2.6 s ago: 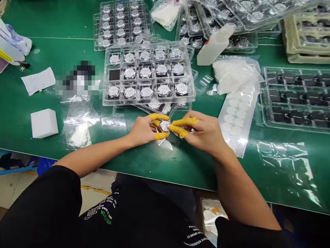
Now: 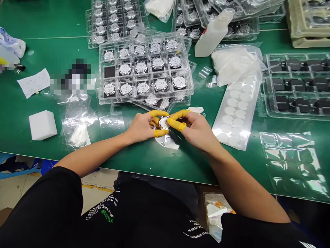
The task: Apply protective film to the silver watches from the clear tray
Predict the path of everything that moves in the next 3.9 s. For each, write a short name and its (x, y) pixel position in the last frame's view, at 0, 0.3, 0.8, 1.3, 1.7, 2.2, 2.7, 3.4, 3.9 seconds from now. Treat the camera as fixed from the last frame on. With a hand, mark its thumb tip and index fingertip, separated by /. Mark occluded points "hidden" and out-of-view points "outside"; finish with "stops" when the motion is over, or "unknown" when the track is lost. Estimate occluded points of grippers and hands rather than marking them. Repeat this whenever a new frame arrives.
silver watch case: (164, 123) (165, 124) (165, 124) (165, 124) (165, 124) (165, 124) (165, 123) (164, 124) (180, 101)
clear sheet of round protective films: (167, 143) (167, 143) (167, 142) (167, 142) (167, 142) (166, 143) (168, 142) (165, 144) (159, 141)
right hand: (166, 122)/(169, 121) (166, 123)/(168, 123) (166, 122)/(169, 123) (167, 122)/(169, 122) (167, 122)/(170, 122) (167, 122)/(169, 122) (206, 90)/(193, 102) (164, 119)/(170, 128) (177, 95)/(182, 93)

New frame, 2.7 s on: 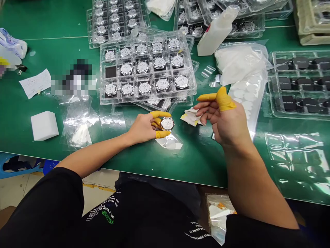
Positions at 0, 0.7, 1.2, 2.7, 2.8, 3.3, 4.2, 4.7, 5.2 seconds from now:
silver watch case: (167, 123) (166, 124) (184, 101) (109, 71) stops
silver watch case: (174, 44) (174, 44) (174, 44) (174, 41) (186, 37) (165, 124) (164, 125) (166, 122) (164, 124)
small white wiping cloth: (192, 116) (192, 116) (192, 116) (192, 116) (192, 116) (192, 116) (165, 125) (199, 112) (168, 126)
clear sheet of round protective films: (170, 143) (167, 145) (161, 154) stops
left hand: (169, 135)/(170, 118) (168, 135)/(169, 118) (169, 134)/(172, 122) (169, 133)/(170, 128) (170, 133)/(170, 126) (168, 135)/(170, 117) stops
right hand: (210, 90)/(196, 102) (166, 120)/(172, 128) (179, 95)/(184, 93) (174, 44)/(183, 36) (181, 53)/(189, 37) (166, 124)/(169, 121) (170, 124)/(168, 123) (202, 111)/(201, 111) (172, 121)/(171, 122)

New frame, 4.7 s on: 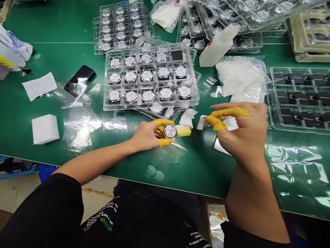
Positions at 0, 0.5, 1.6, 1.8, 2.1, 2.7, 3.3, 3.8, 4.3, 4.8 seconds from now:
silver watch case: (170, 131) (167, 132) (170, 132) (170, 128) (172, 134) (174, 138) (171, 134) stops
small white wiping cloth: (203, 123) (171, 135) (183, 128) (192, 119) stops
left hand: (171, 143)/(173, 126) (169, 144)/(173, 126) (172, 143)/(173, 125) (173, 141)/(172, 121) (172, 144)/(176, 128) (173, 147)/(178, 131) (172, 145)/(175, 127) stops
right hand: (205, 121)/(205, 122) (175, 130)/(174, 131) (183, 124)/(184, 124) (189, 127)/(189, 119) (180, 136)/(180, 136) (184, 133)/(183, 135) (185, 128)/(183, 130) (174, 132)/(176, 135) stops

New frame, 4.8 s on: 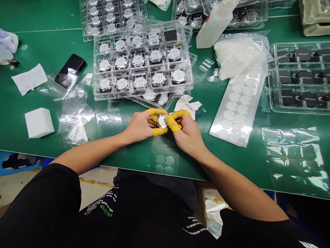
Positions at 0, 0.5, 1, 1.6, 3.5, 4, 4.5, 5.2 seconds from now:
silver watch case: (163, 121) (164, 120) (163, 120) (163, 119) (169, 35) stops
silver watch case: (153, 39) (153, 39) (153, 39) (153, 39) (153, 39) (154, 36) (164, 122) (163, 120)
small white wiping cloth: (187, 105) (187, 105) (187, 105) (187, 105) (187, 105) (187, 105) (187, 105) (196, 100)
left hand: (166, 132)/(167, 114) (165, 132)/(166, 114) (165, 133)/(167, 114) (166, 131)/(166, 112) (167, 135)/(171, 122) (166, 134)/(170, 122) (169, 136)/(168, 115) (164, 132)/(166, 115)
right hand: (166, 119)/(169, 122) (177, 108)/(173, 119) (162, 119)/(165, 124) (166, 118)/(164, 121) outside/(181, 26) (159, 14)/(162, 23) (162, 123)/(174, 114) (204, 106)/(201, 103)

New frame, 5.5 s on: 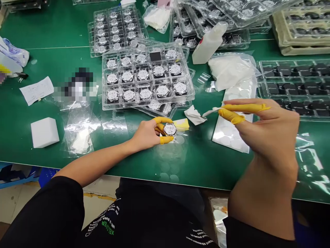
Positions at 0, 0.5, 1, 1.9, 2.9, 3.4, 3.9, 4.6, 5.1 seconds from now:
small white wiping cloth: (209, 113) (175, 128) (178, 126) (179, 122) (179, 124) (193, 113) stops
clear sheet of round protective films: (172, 160) (172, 160) (172, 160) (172, 160) (172, 160) (172, 160) (172, 160) (173, 144) (170, 145)
right hand: (220, 114)/(217, 112) (173, 131)/(169, 131) (171, 129)/(171, 129) (172, 127)/(173, 128) (171, 128)/(171, 128) (186, 125)/(185, 116) (184, 127)/(182, 129) (188, 127)/(188, 127) (172, 127)/(173, 128)

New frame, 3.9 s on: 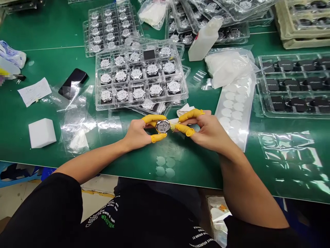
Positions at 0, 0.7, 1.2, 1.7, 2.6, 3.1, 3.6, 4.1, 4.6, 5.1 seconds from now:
silver watch case: (163, 126) (162, 127) (162, 127) (161, 128) (162, 127) (161, 127) (162, 128) (183, 67) (146, 54) (146, 54)
silver watch case: (134, 58) (134, 58) (134, 58) (134, 58) (134, 58) (134, 58) (134, 58) (134, 58) (134, 58) (125, 43)
clear sheet of round protective films: (167, 161) (166, 144) (162, 146) (161, 146) (164, 141) (162, 147) (161, 149) stops
left hand: (165, 137)/(165, 119) (164, 138)/(165, 121) (164, 138)/(165, 122) (164, 139)/(164, 122) (164, 138)/(164, 122) (164, 138)/(163, 122) (164, 139)/(164, 123) (164, 139)/(168, 129) (166, 140)/(169, 132) (166, 137)/(166, 130)
right hand: (177, 127)/(176, 128) (178, 127)/(180, 127) (164, 127)/(167, 128) (165, 127)/(167, 127) (191, 111)/(184, 113) (163, 127)/(165, 129) (168, 120)/(167, 131) (179, 66)/(189, 59) (138, 56)/(143, 50) (134, 50)/(137, 49)

